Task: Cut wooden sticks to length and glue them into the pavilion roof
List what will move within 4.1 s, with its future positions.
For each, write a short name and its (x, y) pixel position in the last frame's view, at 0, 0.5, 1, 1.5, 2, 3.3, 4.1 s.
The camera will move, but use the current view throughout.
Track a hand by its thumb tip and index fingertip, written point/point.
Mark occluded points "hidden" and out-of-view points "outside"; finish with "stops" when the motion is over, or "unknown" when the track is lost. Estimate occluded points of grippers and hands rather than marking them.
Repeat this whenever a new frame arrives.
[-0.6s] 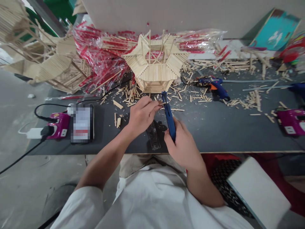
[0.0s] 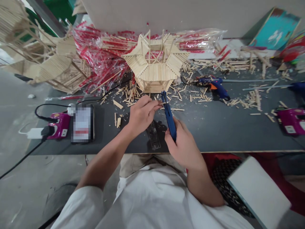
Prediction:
right hand: (167, 130)/(166, 116) (168, 130)/(165, 122) (167, 131)/(166, 119) (166, 131)/(167, 118) (167, 131)/(165, 122) (166, 131)/(165, 120) (169, 133)/(165, 127)

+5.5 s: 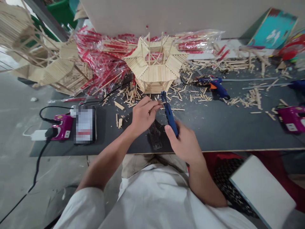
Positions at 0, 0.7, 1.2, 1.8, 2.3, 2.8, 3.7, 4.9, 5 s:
blue cutting pliers: (170, 114) (170, 113) (168, 112) (170, 112) (179, 119) (183, 125) (181, 121) stops
blue hot glue gun: (214, 84) (214, 84) (214, 84) (214, 84) (214, 84) (214, 84) hidden (209, 16) (208, 15)
short wooden stick: (162, 103) (163, 104) (160, 104) (161, 103) (148, 94) (154, 86) (149, 48) (161, 51) (160, 51)
left hand: (160, 104)/(161, 105) (161, 103)/(161, 104) (160, 104)/(161, 104) (158, 102)/(160, 104) (148, 95)/(152, 95) (152, 87)/(156, 84) (149, 57)/(147, 51) (157, 55)/(158, 54) (158, 56)/(159, 54)
right hand: (166, 126)/(170, 132) (167, 124)/(169, 129) (167, 123)/(170, 131) (170, 122)/(173, 129) (180, 128)/(187, 130) (182, 132)/(192, 115) unknown

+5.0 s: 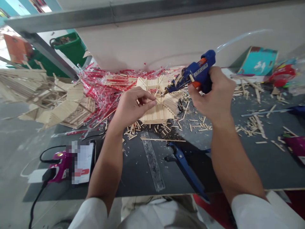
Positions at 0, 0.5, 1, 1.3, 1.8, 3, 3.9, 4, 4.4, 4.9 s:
short wooden stick: (157, 99) (159, 100) (160, 101) (160, 101) (159, 101) (153, 91) stops
left hand: (155, 103)/(155, 101) (157, 104)/(158, 102) (158, 105)/(157, 103) (159, 105)/(157, 103) (158, 105)/(157, 104) (150, 84)/(149, 89) (154, 84)/(149, 91) stops

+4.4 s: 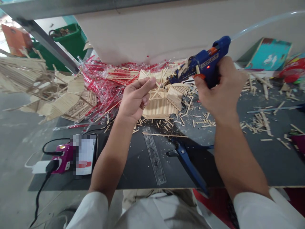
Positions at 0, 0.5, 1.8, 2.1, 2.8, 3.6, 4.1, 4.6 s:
blue hot glue gun: (205, 63) (207, 63) (221, 80) (212, 100) hidden hidden hidden hidden
short wooden stick: (158, 84) (157, 84) (156, 82) (158, 85) (166, 105) (166, 86) (157, 87) (154, 87)
left hand: (159, 77)/(153, 83) (158, 77)/(154, 83) (157, 83)/(150, 84) (159, 91)/(153, 90) (170, 116)/(163, 106) (137, 89)/(126, 71) (143, 84)/(138, 75) (145, 85)/(140, 76)
right hand: (197, 79)/(202, 70) (198, 79)/(201, 70) (215, 92)/(226, 91) (208, 107)/(222, 109) (162, 114)/(172, 104) (171, 85)/(169, 84) (163, 88)/(157, 90) (162, 88)/(156, 90)

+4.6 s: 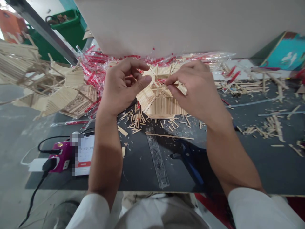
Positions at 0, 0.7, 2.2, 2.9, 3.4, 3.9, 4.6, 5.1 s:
short wooden stick: (163, 84) (161, 83) (166, 84) (170, 87) (171, 87) (171, 87) (169, 87) (163, 87)
left hand: (153, 81)/(147, 70) (156, 83)/(150, 72) (171, 89)/(168, 88) (167, 85)/(166, 86) (163, 88)/(166, 87) (163, 88)/(165, 87) (148, 84)/(151, 84) (159, 89)/(156, 88)
right hand: (172, 86)/(165, 88) (169, 86)/(162, 89) (173, 89)/(163, 79) (175, 88)/(171, 78) (177, 90)/(173, 78) (175, 89)/(172, 79) (181, 83)/(179, 83) (165, 93)/(162, 88)

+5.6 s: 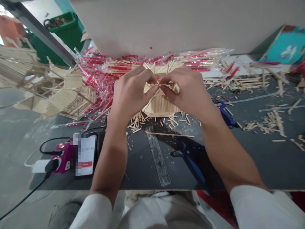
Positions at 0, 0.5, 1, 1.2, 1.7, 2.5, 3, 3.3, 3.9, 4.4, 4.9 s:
short wooden stick: (160, 85) (159, 84) (159, 85) (158, 85) (159, 85) (169, 84) (170, 84) stops
left hand: (159, 86)/(153, 85) (152, 77)/(151, 77) (154, 86)/(155, 85) (153, 86)/(156, 86) (153, 88)/(158, 86) (160, 84)/(165, 85) (162, 85)/(167, 85) (162, 85)/(167, 86) stops
right hand: (164, 86)/(158, 89) (165, 87)/(160, 90) (161, 86)/(158, 88) (160, 86)/(157, 87) (162, 86)/(158, 88) (173, 89)/(173, 84) (172, 85)/(173, 87) (172, 85)/(172, 88) (172, 84)/(172, 87) (188, 62)/(187, 70) (179, 80)/(176, 85)

